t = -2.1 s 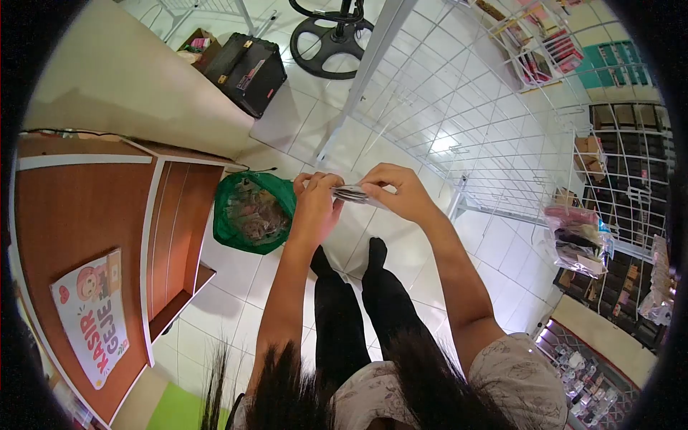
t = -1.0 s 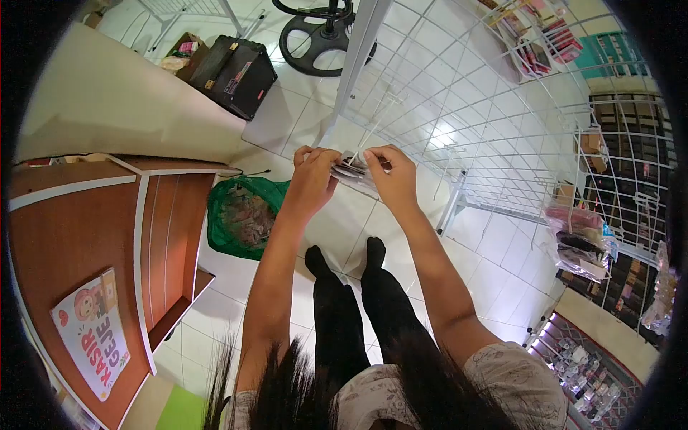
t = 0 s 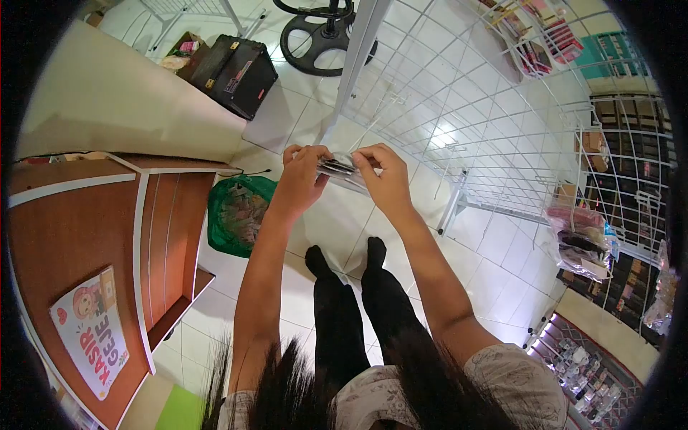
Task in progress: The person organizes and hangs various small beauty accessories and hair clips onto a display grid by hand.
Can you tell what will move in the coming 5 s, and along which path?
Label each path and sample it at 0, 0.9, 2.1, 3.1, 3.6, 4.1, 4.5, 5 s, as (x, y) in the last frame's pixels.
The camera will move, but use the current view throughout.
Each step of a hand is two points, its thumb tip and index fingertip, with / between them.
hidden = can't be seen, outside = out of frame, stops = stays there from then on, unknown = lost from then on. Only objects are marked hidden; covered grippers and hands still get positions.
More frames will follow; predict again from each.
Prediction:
stack of packaged headbands: (340, 169) (339, 170) (342, 162) (361, 159) (357, 180) (355, 192) (349, 189) (347, 175)
left hand: (323, 175)/(327, 156) (327, 174)/(331, 156) (338, 167)/(340, 149) (336, 163)/(350, 151) (329, 189)/(342, 170) (329, 203)/(340, 185) (334, 192)/(336, 182) (332, 169)/(332, 159)
right hand: (357, 158)/(358, 156) (355, 174)/(357, 169) (353, 157)/(358, 155) (392, 106)/(392, 108) (389, 101)/(380, 101) (390, 102)/(384, 106) (374, 181)/(372, 168) (362, 182)/(362, 175)

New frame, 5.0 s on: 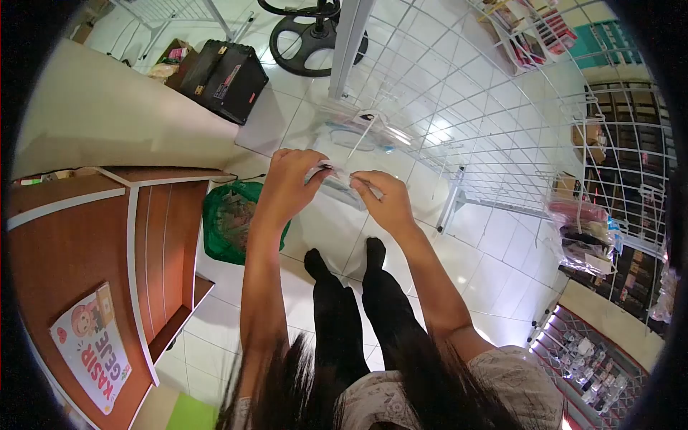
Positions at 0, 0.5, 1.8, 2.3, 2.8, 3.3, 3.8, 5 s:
stack of packaged headbands: (340, 178) (343, 182) (365, 151) (373, 145) stops
packaged headband with two pink ornaments: (382, 195) (382, 195) (382, 195) (382, 195) (383, 183) (387, 220) (331, 240) (313, 241)
left hand: (324, 174)/(323, 163) (333, 169)/(336, 165) (344, 129)/(341, 124) (316, 180)/(305, 162) (313, 207)/(313, 198) (276, 231)/(277, 223) (260, 249)/(258, 242) (307, 238)/(300, 232)
right hand: (356, 186)/(356, 178) (357, 185)/(357, 180) (394, 148)/(405, 131) (387, 190)/(396, 185) (378, 199)/(381, 202) (409, 199)/(409, 195) (365, 206)/(369, 192) (312, 253)/(313, 240)

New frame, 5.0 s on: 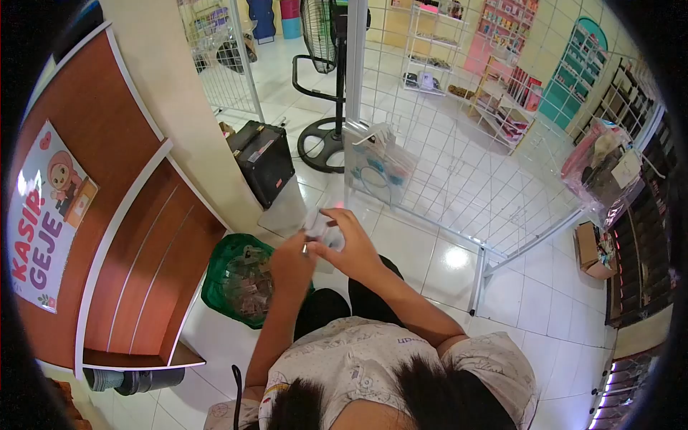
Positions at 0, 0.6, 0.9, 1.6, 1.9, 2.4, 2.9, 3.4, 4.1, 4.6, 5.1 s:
packaged headband with two pink ornaments: (321, 228) (332, 200) (335, 180) (333, 193) (357, 188) (371, 173) stops
small packet of pale pink hair accessories: hidden hidden hidden hidden hidden hidden hidden hidden hidden (283, 148) outside
left hand: (315, 246)/(308, 237) (272, 262)/(268, 253) (266, 294)/(262, 287) (278, 299)/(274, 289) (284, 297)/(278, 297) (300, 315)/(291, 305) (287, 292)/(265, 267) (266, 286)/(253, 277) (238, 294)/(233, 296) (220, 239)/(220, 235) (265, 286)/(243, 282)
right hand: (319, 238)/(321, 225) (350, 154)/(360, 167) (343, 148)/(351, 162) (343, 143)/(350, 162) (360, 143)/(378, 152) (280, 277)/(267, 269) (298, 286)/(299, 283) (298, 287)/(297, 283) (295, 289)/(288, 281) (303, 114)/(306, 110) unknown

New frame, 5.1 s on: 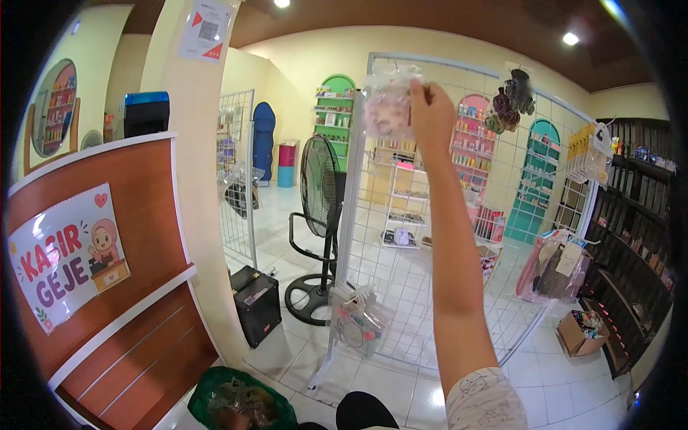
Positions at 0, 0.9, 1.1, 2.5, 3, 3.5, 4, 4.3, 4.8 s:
small packet of pale pink hair accessories: (389, 110) (395, 78) (393, 77) hidden hidden hidden hidden hidden hidden
packaged headband with a pink bow: hidden hidden hidden (326, 402) (331, 377) (346, 348) (343, 352) (357, 342) (349, 333)
left hand: (251, 411)/(229, 404) (234, 404)/(221, 401) (231, 406)/(219, 403) (277, 401)/(271, 397) (266, 399)/(265, 395) (247, 404)/(240, 406) (245, 398)/(232, 400) (253, 394)/(230, 390) (238, 401)/(234, 397)
right hand: (414, 85)/(415, 99) (415, 59)/(421, 66) (411, 60)/(419, 65) (315, 358)/(316, 363) (340, 343)/(342, 342) (348, 309)/(351, 309) (348, 306)/(350, 309) (356, 300)/(361, 294) (266, 405)/(258, 403)

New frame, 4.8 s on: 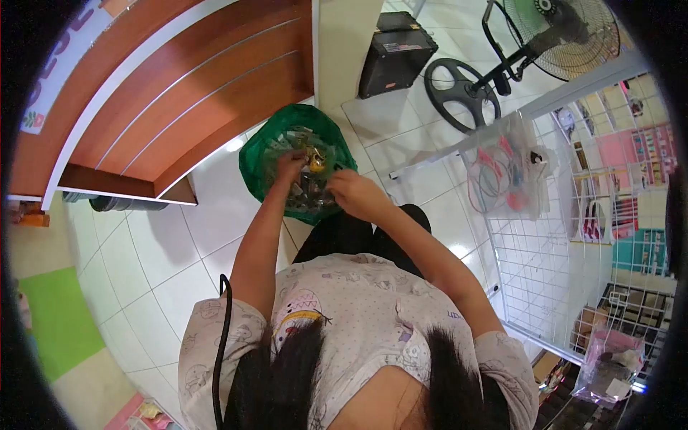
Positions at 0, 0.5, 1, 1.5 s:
packet of yellow hair clips: (314, 161) (302, 169) (307, 160) (304, 157)
left hand: (306, 159)/(304, 152) (295, 162)/(290, 159) (308, 165)/(304, 160) (297, 153)/(294, 152)
right hand: (338, 194)/(330, 186) (332, 204)/(326, 196) (305, 210)/(301, 193) (316, 211)/(304, 190)

